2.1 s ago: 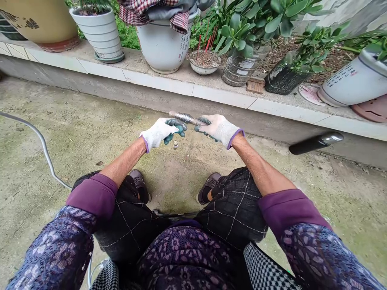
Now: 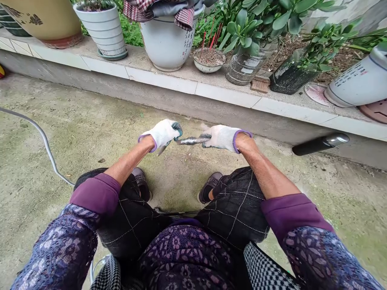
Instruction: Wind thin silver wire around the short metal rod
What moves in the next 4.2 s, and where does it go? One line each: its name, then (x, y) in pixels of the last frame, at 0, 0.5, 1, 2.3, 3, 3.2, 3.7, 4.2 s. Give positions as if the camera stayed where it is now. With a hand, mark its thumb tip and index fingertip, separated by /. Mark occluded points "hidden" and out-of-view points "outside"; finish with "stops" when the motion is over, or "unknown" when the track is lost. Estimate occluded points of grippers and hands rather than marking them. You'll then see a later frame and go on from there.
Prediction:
long rod with thick silver wire coil: (198, 140) (196, 135) (201, 116) (198, 118) (197, 135) (196, 140) (194, 121) (195, 134)
short stick with small wire band: (163, 149) (179, 160) (171, 157) (183, 153) (158, 149) (171, 150) (163, 155) (167, 149)
left hand: (178, 136)/(181, 136) (182, 133)/(183, 134) (185, 131)/(187, 129) (186, 134)/(189, 134) (177, 129)/(178, 129) (179, 132)/(179, 133) (182, 133)/(188, 132) (179, 133)/(181, 133)
right hand: (205, 146)/(202, 144) (195, 140)/(195, 138) (197, 125)/(197, 123) (197, 127)/(198, 125) (200, 145)/(197, 141) (202, 146)/(198, 145) (196, 131)/(196, 128) (196, 145)/(195, 142)

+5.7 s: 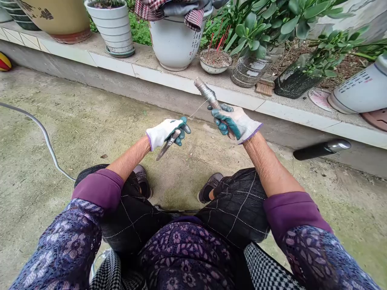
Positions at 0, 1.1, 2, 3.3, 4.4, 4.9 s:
long rod with thick silver wire coil: (215, 103) (199, 137) (199, 121) (202, 143) (198, 127) (202, 119)
short stick with small wire band: (166, 147) (156, 147) (175, 147) (159, 144) (164, 148) (172, 153)
left hand: (189, 123)/(189, 132) (180, 132)/(183, 133) (187, 135)/(191, 137) (179, 134)/(180, 132) (187, 127)/(189, 129) (189, 131)/(192, 136)
right hand: (210, 114)/(210, 111) (204, 147)/(201, 143) (201, 130)/(199, 126) (210, 150)/(207, 149) (203, 135)/(202, 133) (202, 133)/(197, 128)

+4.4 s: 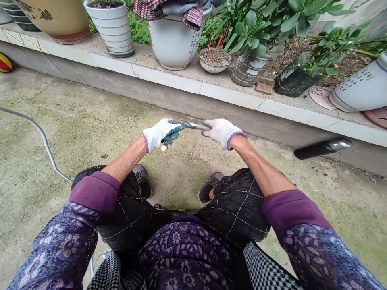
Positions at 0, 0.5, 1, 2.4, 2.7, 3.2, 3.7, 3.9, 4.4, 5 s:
long rod with thick silver wire coil: (197, 126) (201, 119) (198, 144) (196, 145) (194, 144) (195, 136) (198, 121) (195, 137) (195, 135) (200, 121)
short stick with small wire band: (164, 147) (171, 152) hidden hidden hidden (170, 150) (174, 160) (164, 148) (166, 154) (165, 154)
right hand: (203, 134)/(202, 132) (201, 133)/(196, 128) (202, 150)/(200, 148) (203, 154)/(199, 150) (199, 151)/(197, 150) (197, 142)/(196, 140) (196, 135)/(192, 130) (198, 148)/(195, 144) (199, 142)/(198, 141) (196, 133)/(194, 128)

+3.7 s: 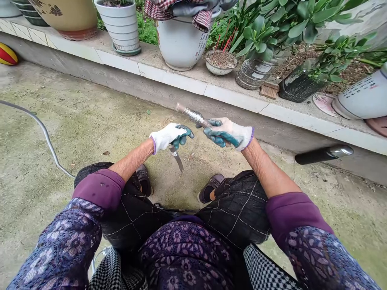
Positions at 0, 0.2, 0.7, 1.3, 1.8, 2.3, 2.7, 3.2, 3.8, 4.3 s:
long rod with thick silver wire coil: (204, 122) (200, 137) (199, 135) (205, 122) (196, 142) (192, 116) (195, 104) (173, 79) (164, 95) (153, 105)
short stick with small wire band: (177, 159) (168, 146) (169, 153) (168, 153) (169, 143) (179, 143) (179, 129) (168, 129) (190, 153) (205, 153)
left hand: (187, 134)/(191, 138) (186, 134)/(188, 136) (183, 131)/(186, 129) (187, 135)/(188, 136) (186, 137)/(186, 137) (186, 116)/(185, 112) (189, 97)/(189, 90) (171, 64)/(172, 58) (175, 101)/(174, 87) (169, 102)/(167, 94)
right hand: (201, 135)/(197, 130) (203, 148)/(199, 144) (203, 142)/(201, 141) (201, 133)/(199, 128) (203, 148)/(200, 147) (189, 126)/(191, 125) (196, 106)/(195, 112) (173, 114)/(171, 120) (177, 130)/(176, 136) (193, 145)/(190, 146)

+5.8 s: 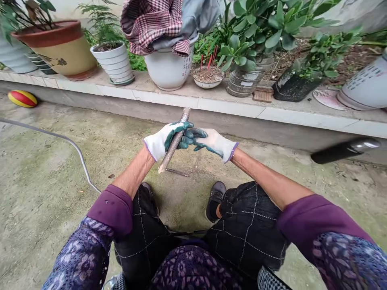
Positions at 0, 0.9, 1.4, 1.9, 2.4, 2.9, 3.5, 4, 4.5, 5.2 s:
long rod with thick silver wire coil: (176, 139) (170, 139) (176, 160) (167, 146) (176, 157) (163, 145) (168, 144) (168, 155) (165, 136) (165, 155)
short stick with small wire band: (176, 172) (200, 186) (201, 179) (199, 169) (190, 183) (195, 177) (196, 172) (197, 172) (193, 174) (193, 178)
left hand: (191, 125)/(194, 128) (185, 140)/(186, 135) (184, 173)/(181, 168) (179, 151)/(177, 147) (183, 160)/(182, 158) (173, 148)/(173, 144) (180, 147)/(179, 142) (176, 159)/(176, 159) (178, 140)/(178, 137) (174, 158)/(174, 159)
right hand: (191, 143)/(189, 138) (204, 147)/(201, 148) (201, 140)/(199, 142) (193, 148)/(190, 151) (197, 143)/(195, 145) (187, 153)/(188, 154) (191, 149)/(189, 152) (193, 153)/(195, 156) (187, 146)/(185, 149) (190, 148)/(188, 151)

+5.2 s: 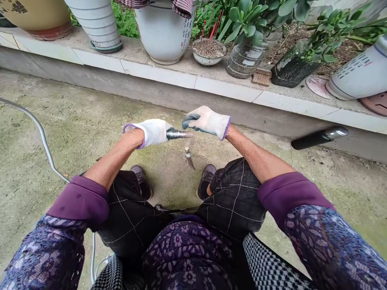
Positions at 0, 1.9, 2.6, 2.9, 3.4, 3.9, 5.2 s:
long rod with thick silver wire coil: (160, 134) hidden (162, 128) (161, 120) (161, 93) (177, 88) (166, 119)
short stick with small wire band: (189, 158) (191, 166) (194, 162) (176, 166) (191, 161) (181, 152) (190, 156)
right hand: (188, 126)/(185, 130) (188, 118)/(182, 119) (186, 122)/(183, 125) (178, 129)/(174, 131) (179, 130)/(175, 132) (190, 133)/(187, 119) (183, 131)/(182, 134)

